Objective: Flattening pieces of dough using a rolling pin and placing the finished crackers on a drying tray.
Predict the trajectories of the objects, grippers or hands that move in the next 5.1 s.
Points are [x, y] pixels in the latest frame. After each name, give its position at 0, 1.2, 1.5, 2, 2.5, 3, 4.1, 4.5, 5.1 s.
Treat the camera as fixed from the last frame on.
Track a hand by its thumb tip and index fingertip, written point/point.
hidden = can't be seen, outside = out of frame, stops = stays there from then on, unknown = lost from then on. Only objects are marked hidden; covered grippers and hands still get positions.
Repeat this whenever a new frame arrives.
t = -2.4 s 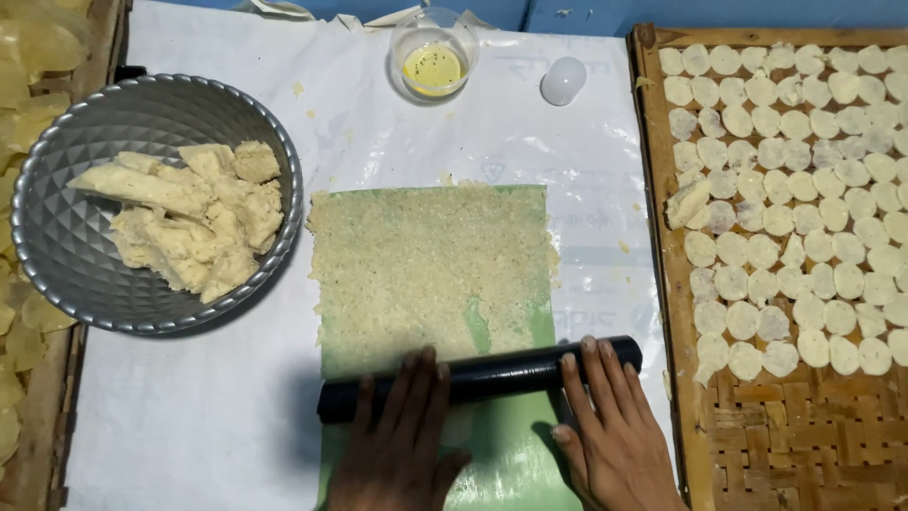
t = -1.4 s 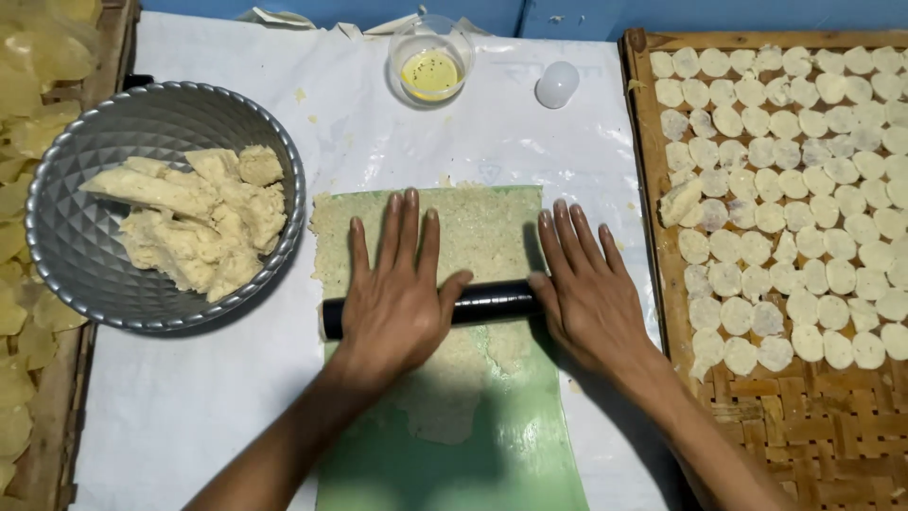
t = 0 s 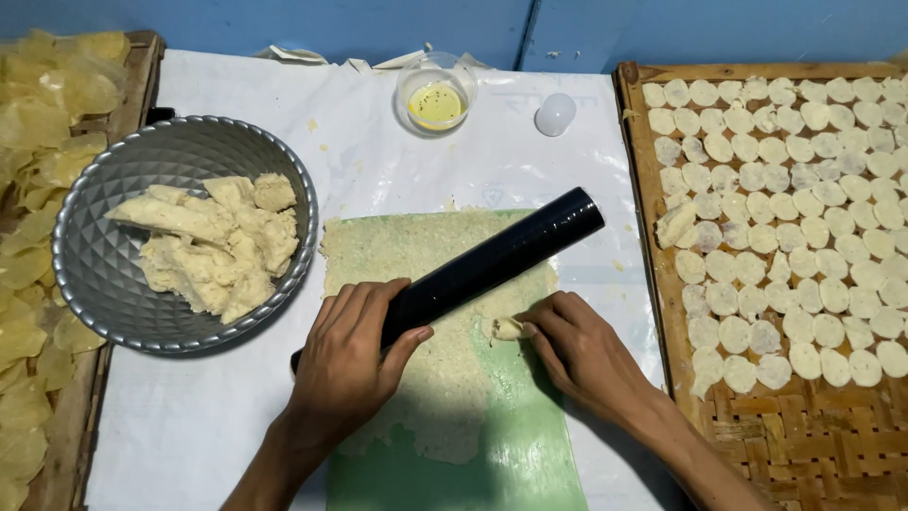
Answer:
black rolling pin: [448, 285] [477, 326] [476, 350] [465, 305] [486, 391] [482, 335] [488, 418] [497, 412] [497, 412]
lump of dough: [675, 223] [675, 223] [675, 223] [675, 223] [675, 223] [675, 223] [683, 232] [564, 291] [546, 279]
left hand: [426, 328]/[410, 287] [475, 343]/[461, 285] [477, 395]/[448, 321] [461, 288]/[427, 224] [494, 503]/[456, 415] [482, 340]/[440, 270] [484, 444]/[466, 398] [558, 313]/[533, 244] [562, 275]/[548, 255]
right hand: [526, 330]/[519, 316] [534, 303]/[533, 245] [536, 350]/[548, 283] [518, 273]/[525, 211] [559, 473]/[565, 397] [529, 346]/[541, 277] [686, 241]/[703, 227] [564, 312]/[574, 272] [570, 292]/[576, 290]

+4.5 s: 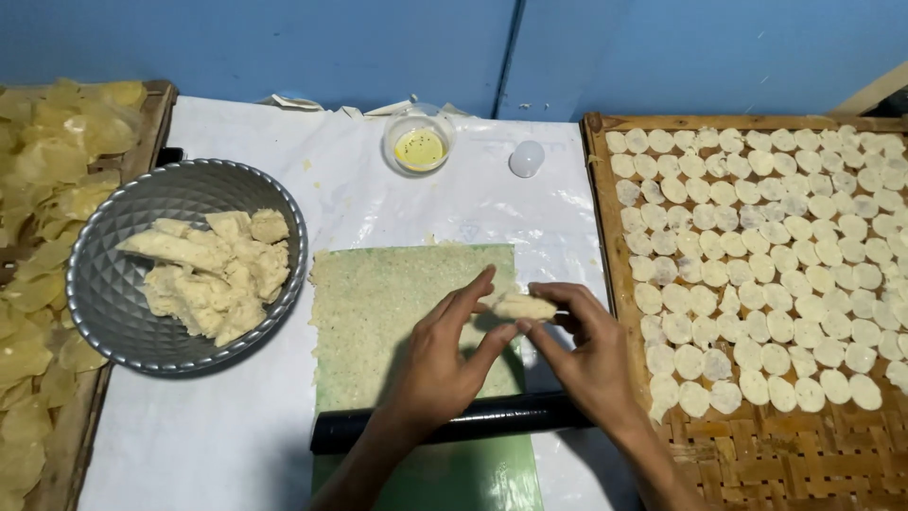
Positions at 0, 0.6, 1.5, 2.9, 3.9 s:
black rolling pin: [458, 420] [458, 420] [446, 421] [411, 402] [421, 373]
lump of dough: [522, 307] [508, 296] [422, 221] stops
small piece of dough: hidden [544, 312] [450, 350] [419, 368] [419, 368]
left hand: [512, 325]/[493, 262] [521, 292]/[510, 274] [436, 457]/[424, 405] [410, 432]/[399, 386] [407, 396]/[401, 354]
right hand: [524, 326]/[531, 289] [530, 308]/[534, 306] [453, 360]/[457, 338] [476, 342]/[474, 334] [465, 339]/[475, 316]

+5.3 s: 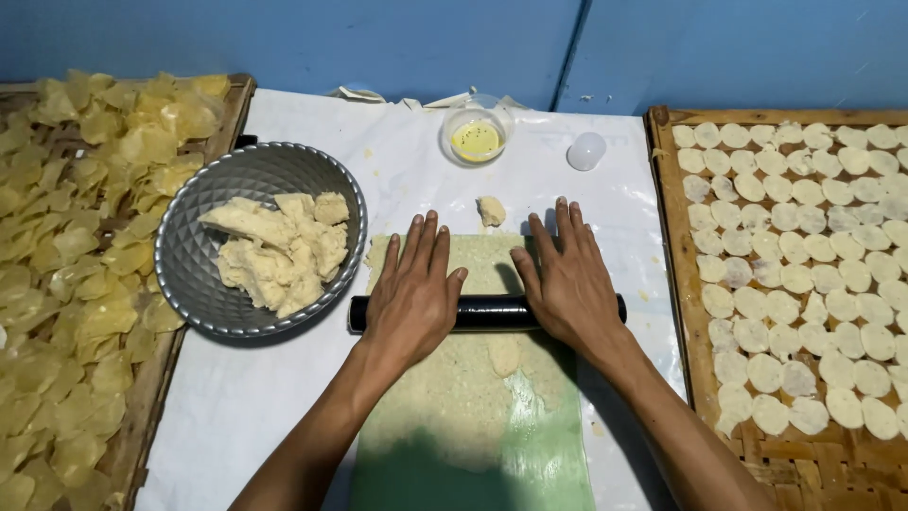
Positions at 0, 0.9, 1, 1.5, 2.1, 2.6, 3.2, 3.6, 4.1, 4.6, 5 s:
black rolling pin: [487, 312] [478, 320] [480, 302] [479, 339] [482, 356] [482, 317] [485, 347] [507, 402] [488, 340] [508, 414] [500, 406]
left hand: [467, 271]/[446, 232] [465, 291]/[434, 240] [465, 252]/[433, 204] [468, 355]/[439, 298] [446, 378]/[456, 332] [452, 342]/[458, 299] [460, 324]/[429, 272] [502, 468]/[462, 379] [464, 294]/[428, 243] [505, 469]/[466, 390] [513, 434]/[468, 360]
right hand: [510, 251]/[529, 220] [503, 279]/[531, 220] [508, 240]/[541, 190] [517, 341]/[530, 283] outside/[471, 478] [525, 368]/[516, 307] [506, 303]/[512, 245] [533, 411]/[542, 345] [506, 277]/[522, 225] [538, 429]/[541, 361] [469, 205]/[495, 203]

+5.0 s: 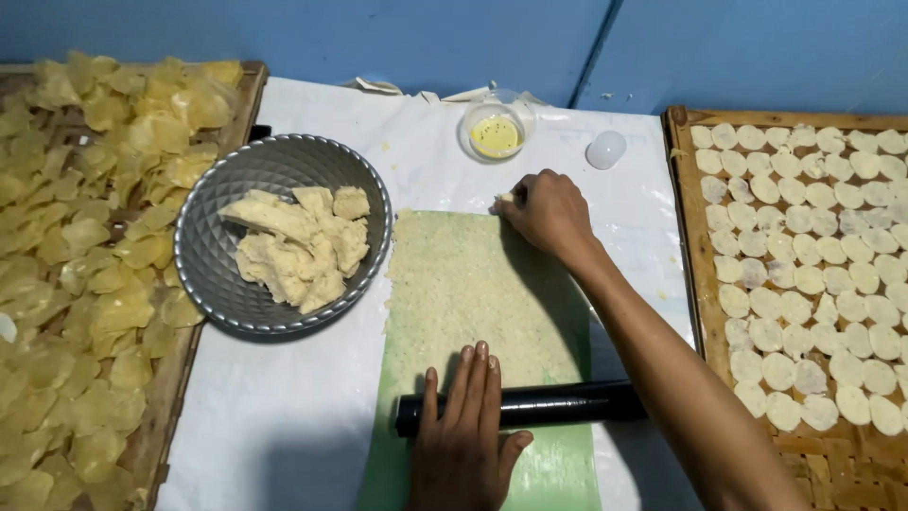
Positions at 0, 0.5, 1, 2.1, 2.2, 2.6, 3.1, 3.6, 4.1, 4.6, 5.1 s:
black rolling pin: [528, 406] [519, 406] [531, 401] [531, 401] [531, 401] [538, 403] [542, 423] [552, 352] [554, 326] [557, 313] [557, 292]
lump of dough: [506, 200] [510, 264] [514, 364] [479, 203] [478, 202] [471, 196] stops
small piece of dough: hidden hidden hidden [549, 373] [556, 364] [631, 338] [605, 337] [612, 333] [620, 329] [629, 324] [629, 324]
left hand: [536, 433]/[495, 359] [513, 398]/[490, 354] [516, 382]/[509, 350] [483, 198]/[475, 201] [473, 196]/[470, 177] [521, 433]/[521, 386] [524, 445]/[529, 399] [533, 369]/[541, 326] [527, 347]/[530, 303] [535, 324]/[528, 270] [543, 274]/[519, 222]
right hand: [495, 204]/[519, 204] [532, 245]/[505, 244] [519, 371]/[515, 336] [530, 369]/[538, 351] [529, 369]/[539, 345] [619, 361]/[637, 316] [590, 343]/[591, 329] [630, 322]/[629, 299] [610, 292]/[619, 254] [605, 269]/[630, 229] [600, 231]/[634, 193]

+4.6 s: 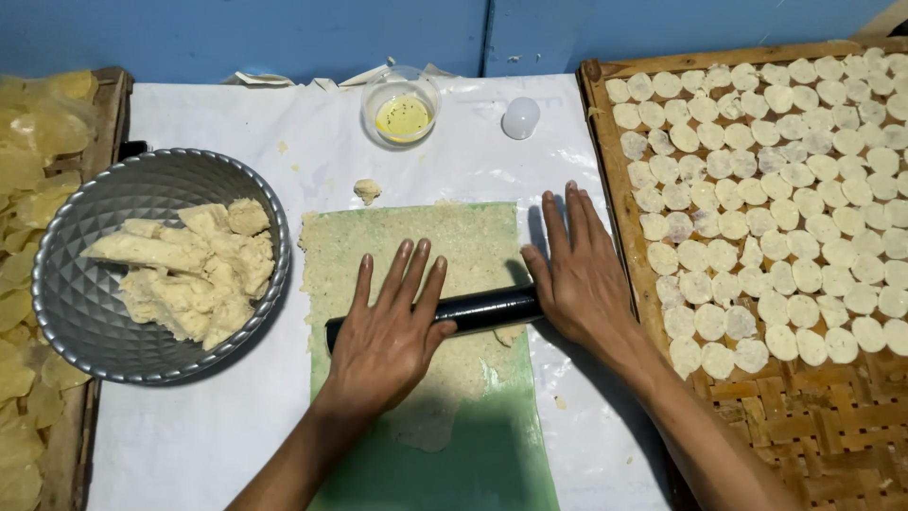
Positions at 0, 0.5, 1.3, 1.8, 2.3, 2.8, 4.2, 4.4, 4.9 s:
black rolling pin: [468, 312] [468, 287] [469, 354] [462, 332] [463, 381] [454, 355] [439, 346] [430, 317] [458, 391]
left hand: [457, 321]/[444, 262] [457, 266]/[428, 210] [473, 439]/[445, 358] [468, 349]/[449, 297] [445, 390]/[469, 356] [454, 349]/[441, 294] [440, 332]/[404, 276] [414, 269]/[377, 213] [471, 458]/[436, 384]
right hand: [524, 248]/[548, 199] [514, 207]/[549, 157] [549, 352]/[553, 297] [524, 277]/[542, 238] [543, 336]/[541, 288] [503, 270]/[514, 211] [499, 273]/[506, 216] [483, 230]/[503, 173] [549, 393]/[559, 331]

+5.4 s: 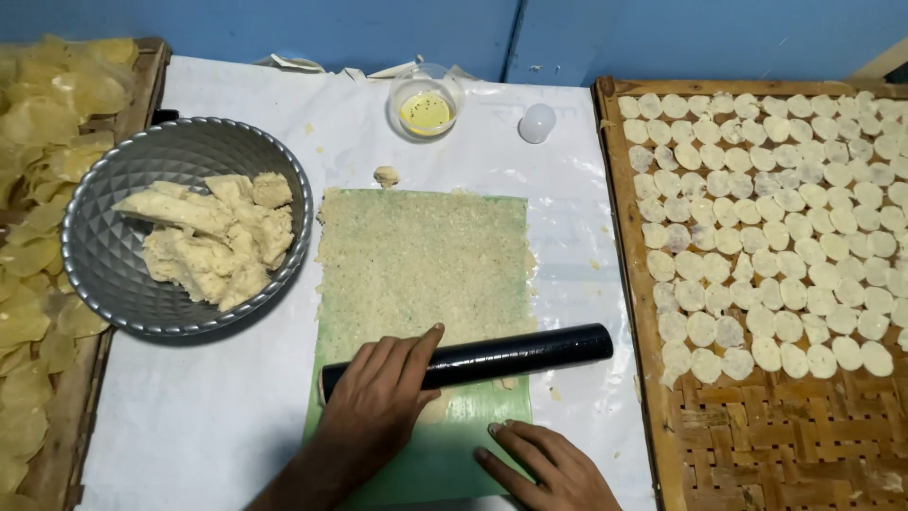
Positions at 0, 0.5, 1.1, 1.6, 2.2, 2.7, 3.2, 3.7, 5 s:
black rolling pin: [467, 362] [463, 311] [460, 325] [469, 391] [459, 333] [455, 300] [469, 382] [475, 382] [473, 500]
green mat with flattened dough: [424, 338] [417, 310] [417, 310] [417, 310] [417, 310] [417, 310] [417, 310] [417, 310] [415, 326]
left hand: [439, 393]/[440, 327] [433, 331]/[438, 280] [458, 316]/[430, 255] [438, 436]/[442, 391] [439, 353]/[435, 301] [452, 277]/[415, 221] [467, 475]/[439, 402] [470, 404]/[462, 364] [462, 468]/[469, 474]
right hand: [491, 481]/[476, 447] [544, 326]/[532, 282] [524, 312]/[542, 255] [536, 462]/[548, 394] [529, 303]/[539, 279] [495, 268]/[515, 207] [530, 453]/[539, 389] [557, 428]/[547, 408] [551, 320]/[528, 320]

